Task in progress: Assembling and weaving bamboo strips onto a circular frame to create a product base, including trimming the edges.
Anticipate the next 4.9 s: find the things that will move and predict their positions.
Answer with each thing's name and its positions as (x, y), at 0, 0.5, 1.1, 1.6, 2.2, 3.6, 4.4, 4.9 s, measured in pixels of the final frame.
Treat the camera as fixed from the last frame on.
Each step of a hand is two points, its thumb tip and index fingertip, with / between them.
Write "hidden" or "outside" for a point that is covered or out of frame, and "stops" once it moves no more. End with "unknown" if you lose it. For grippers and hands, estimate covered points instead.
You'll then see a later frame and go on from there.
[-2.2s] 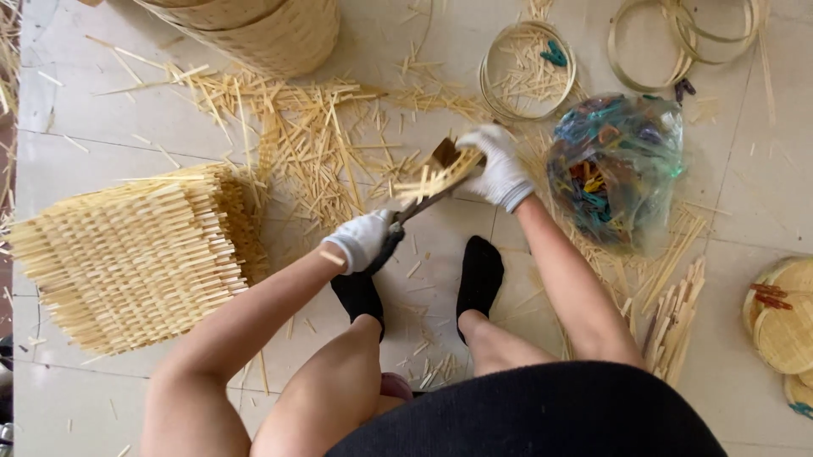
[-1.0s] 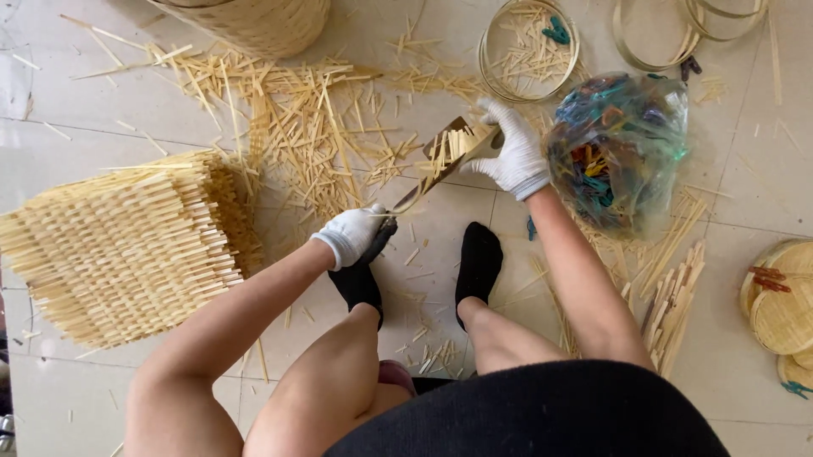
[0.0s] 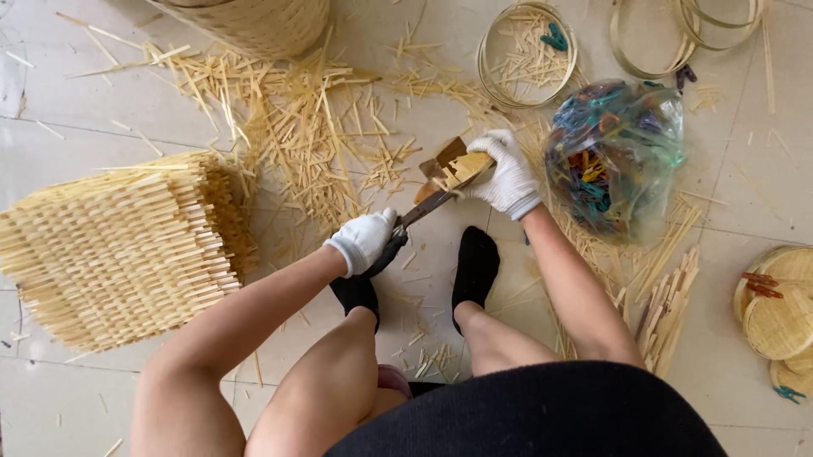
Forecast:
black-handled scissors: (404, 222) (399, 224) (398, 230) (397, 230) (389, 217) (330, 189) (342, 179) (342, 179)
round wooden template with block handle: (446, 164) (445, 161) (447, 162) (453, 161) (450, 166) (478, 177) (431, 216) (424, 221)
round woven bamboo base: (466, 169) (462, 167) (458, 179) (456, 182) (458, 177) (473, 224) (424, 245) (426, 212)
left hand: (401, 232)/(390, 222) (390, 233)/(379, 231) (388, 242)/(379, 242) (389, 241)/(382, 241) (382, 230)/(373, 231) (320, 216)/(305, 213) (412, 172)/(414, 170) (412, 174)/(412, 181)
right hand: (459, 192)/(471, 146) (454, 192)/(484, 129) (468, 186)/(481, 143) (470, 191)/(480, 154) (461, 189)/(469, 151) (506, 186)/(510, 163) (456, 185)/(459, 177) (449, 185)/(446, 189)

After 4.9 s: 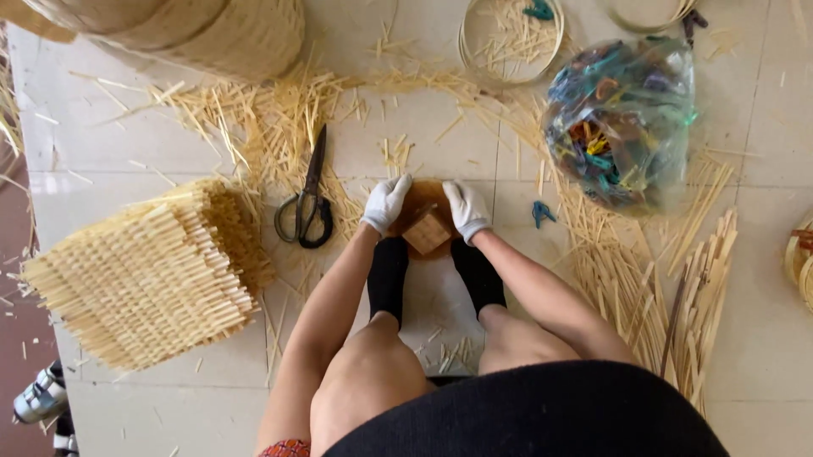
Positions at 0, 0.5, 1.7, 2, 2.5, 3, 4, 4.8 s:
round wooden template with block handle: (426, 222) (425, 221) (320, 179) stops
round woven bamboo base: (428, 212) (426, 180) (426, 227) (425, 224) (424, 231) (428, 219) (422, 225) (421, 229)
left hand: (408, 177)/(411, 182) (405, 177)/(412, 186) (347, 178)/(336, 160) (401, 187)/(400, 185) (395, 197)/(395, 194) (390, 198)/(387, 193) (395, 197)/(393, 193) (386, 199)/(385, 195)
right hand: (446, 183)/(446, 185) (449, 180)/(444, 185) (456, 194)/(457, 191) (433, 185)/(433, 180) (427, 192)/(431, 186) (464, 198)/(469, 188) (456, 206)/(462, 200) (457, 207)/(465, 203)

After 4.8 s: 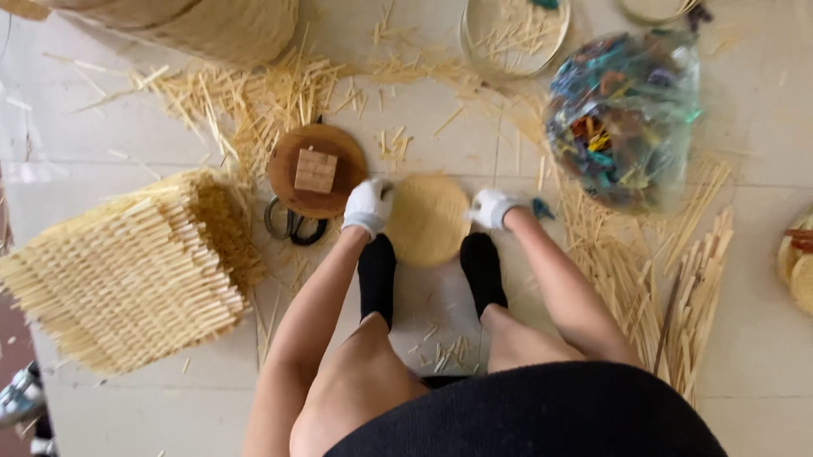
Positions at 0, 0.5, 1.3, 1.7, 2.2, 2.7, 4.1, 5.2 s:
long thin bamboo strip: hidden hidden hidden (633, 234) (536, 172) (557, 170) hidden hidden
left hand: (392, 189)/(391, 184) (396, 192)/(390, 191) (403, 203)/(389, 200) (401, 201)/(395, 198) (393, 204)/(398, 188) (393, 207)/(402, 184) (407, 193)/(411, 183) (414, 190)/(414, 184)
right hand: (465, 197)/(473, 193) (431, 182)/(432, 175) (635, 314)/(645, 313) (617, 235)/(627, 220) (456, 179)/(458, 177) (450, 180)/(452, 175) (445, 187)/(443, 181) (438, 180)/(438, 176)

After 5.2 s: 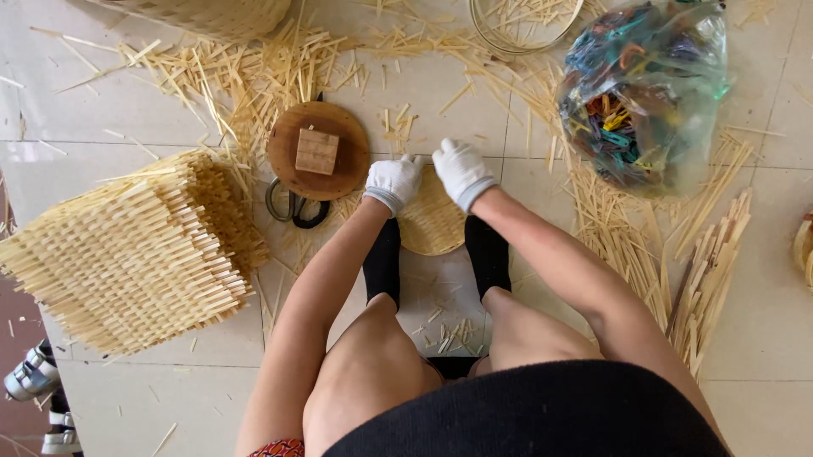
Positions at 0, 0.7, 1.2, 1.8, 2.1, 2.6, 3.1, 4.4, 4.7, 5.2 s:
round woven bamboo base: (432, 211) (460, 188) (454, 193) (431, 206) (429, 204) (427, 203) (439, 200) (436, 197) (441, 203) (436, 205)
blue clothespin clip: hidden (412, 190) (406, 217) (411, 249) (410, 247) (409, 246) (436, 250) hidden hidden hidden
long thin bamboo strip: hidden (591, 67) (490, 142) (419, 164) (417, 161) (420, 159) (428, 156) hidden (430, 161) hidden
left hand: (416, 172)/(416, 166) (408, 180)/(403, 181) (416, 176)/(409, 169) (397, 204)/(384, 204) (403, 171)/(405, 161) (409, 163)/(407, 156) (405, 171)/(405, 169) (420, 158)/(427, 151) (398, 197)/(391, 182) (400, 193)/(408, 169)
right hand: (441, 161)/(441, 157) (449, 141)/(445, 141) (491, 148)/(493, 142) (439, 167)/(439, 163) (442, 161)/(439, 158) (440, 158)/(438, 154) (445, 155)/(451, 153) (460, 160)/(466, 153) (458, 159)/(461, 155) (455, 163)/(450, 156)

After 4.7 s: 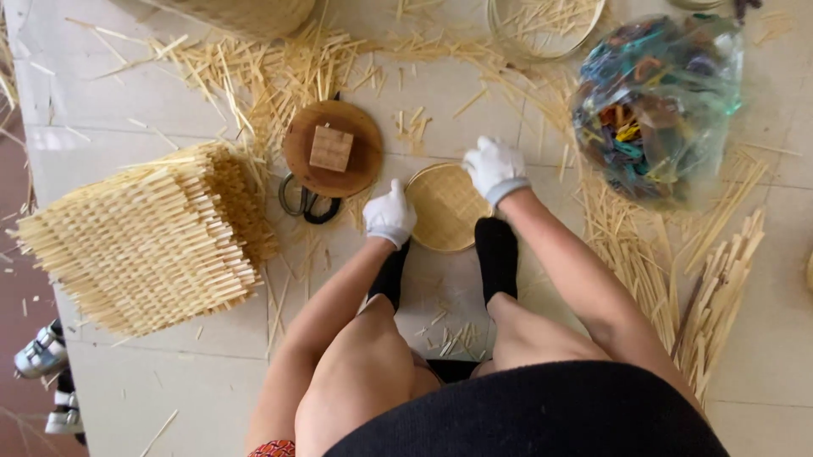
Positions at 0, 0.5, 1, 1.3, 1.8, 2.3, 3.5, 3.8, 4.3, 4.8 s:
round woven bamboo base: (447, 207) (442, 210) (436, 211) (441, 222) (445, 219) (444, 221) (443, 223) (444, 222) (522, 251) (627, 290)
blue clothespin clip: hidden hidden hidden hidden hidden hidden (450, 182) (443, 179) (551, 224) (663, 271)
square woven bamboo mat: (137, 246) (137, 246) (137, 246) (137, 246) (137, 246) (137, 246) (137, 246) (137, 246) (131, 268) (95, 279)
left hand: (405, 200)/(398, 184) (407, 196)/(416, 173) (418, 182)/(428, 166) (411, 199)/(410, 187) (421, 189)/(414, 187) (425, 190)/(426, 183) (425, 190)/(422, 186) (415, 207)/(421, 179) (190, 236)/(170, 221) (124, 264)/(110, 256)
right hand: (465, 165)/(468, 160) (463, 168)/(458, 161) (461, 176)/(464, 171) (446, 179)/(452, 174) (451, 177)/(452, 175) (447, 180)/(455, 180) (447, 187)/(447, 172) (454, 182)/(443, 168) (637, 160)/(623, 152) (675, 156)/(660, 151)

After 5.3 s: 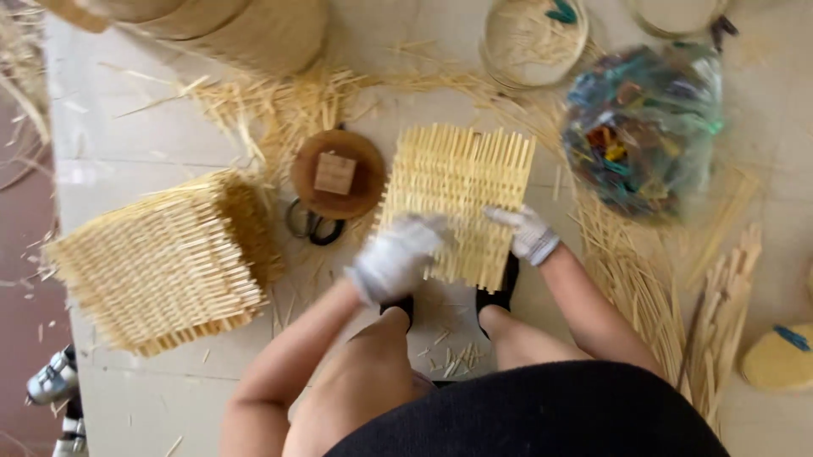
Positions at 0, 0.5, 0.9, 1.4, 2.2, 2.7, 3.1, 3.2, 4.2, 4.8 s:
round wooden template with block handle: (337, 174) (320, 151) (438, 201) (438, 202) (443, 201) (441, 208) (439, 211) (439, 208) (444, 192) hidden
square woven bamboo mat: (455, 206) (438, 199) (436, 200) (435, 201) (443, 201) (439, 199) (438, 203) (440, 200) (459, 163) (443, 205)
left hand: (428, 255)/(439, 234) (346, 170)/(308, 139) (444, 221)/(447, 181) (445, 222)/(448, 181) (444, 221)/(444, 178) (380, 246)/(379, 253) (359, 248)/(356, 245) (313, 229)/(318, 223) (311, 332)/(310, 330) (381, 246)/(389, 226)
right hand: (490, 209)/(483, 200) (476, 207)/(474, 200) (483, 197)/(469, 193) (484, 195)/(470, 196) (478, 193)/(468, 189) (468, 203)/(461, 191) (466, 206)/(461, 196) (466, 207)/(460, 196) (478, 198)/(474, 176) (473, 214)/(444, 220)

